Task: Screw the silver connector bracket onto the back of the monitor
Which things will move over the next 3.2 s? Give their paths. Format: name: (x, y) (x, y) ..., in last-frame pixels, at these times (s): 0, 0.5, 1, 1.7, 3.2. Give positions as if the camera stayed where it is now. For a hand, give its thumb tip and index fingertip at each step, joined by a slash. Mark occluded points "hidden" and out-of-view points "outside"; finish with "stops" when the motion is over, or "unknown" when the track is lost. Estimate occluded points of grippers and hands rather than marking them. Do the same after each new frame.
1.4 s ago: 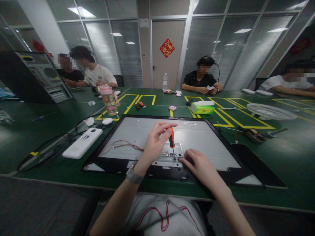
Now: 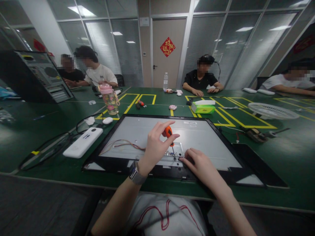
left hand: (177, 134)/(176, 123) (172, 131)/(177, 120) (177, 134)/(175, 124) (174, 133)/(177, 125) (174, 135)/(179, 123)

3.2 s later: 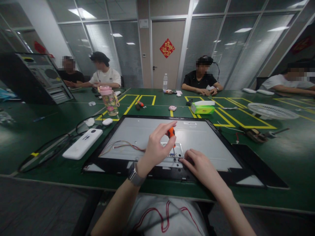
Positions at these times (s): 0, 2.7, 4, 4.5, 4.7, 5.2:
right hand: (181, 158)/(186, 163) (217, 174)/(214, 190) (187, 156)/(183, 158) stops

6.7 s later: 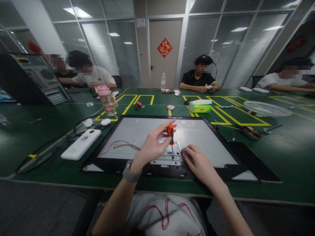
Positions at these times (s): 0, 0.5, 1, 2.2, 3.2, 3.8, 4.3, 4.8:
orange and black screwdriver: (172, 139) (171, 138) (157, 131) (151, 139) (149, 140) stops
left hand: (172, 137)/(176, 121) (171, 138)/(175, 121) (159, 129)/(151, 113) (154, 135)/(152, 127) (147, 132)/(148, 125) (144, 131)/(148, 123) (148, 132)/(147, 124) (144, 132)/(147, 123)

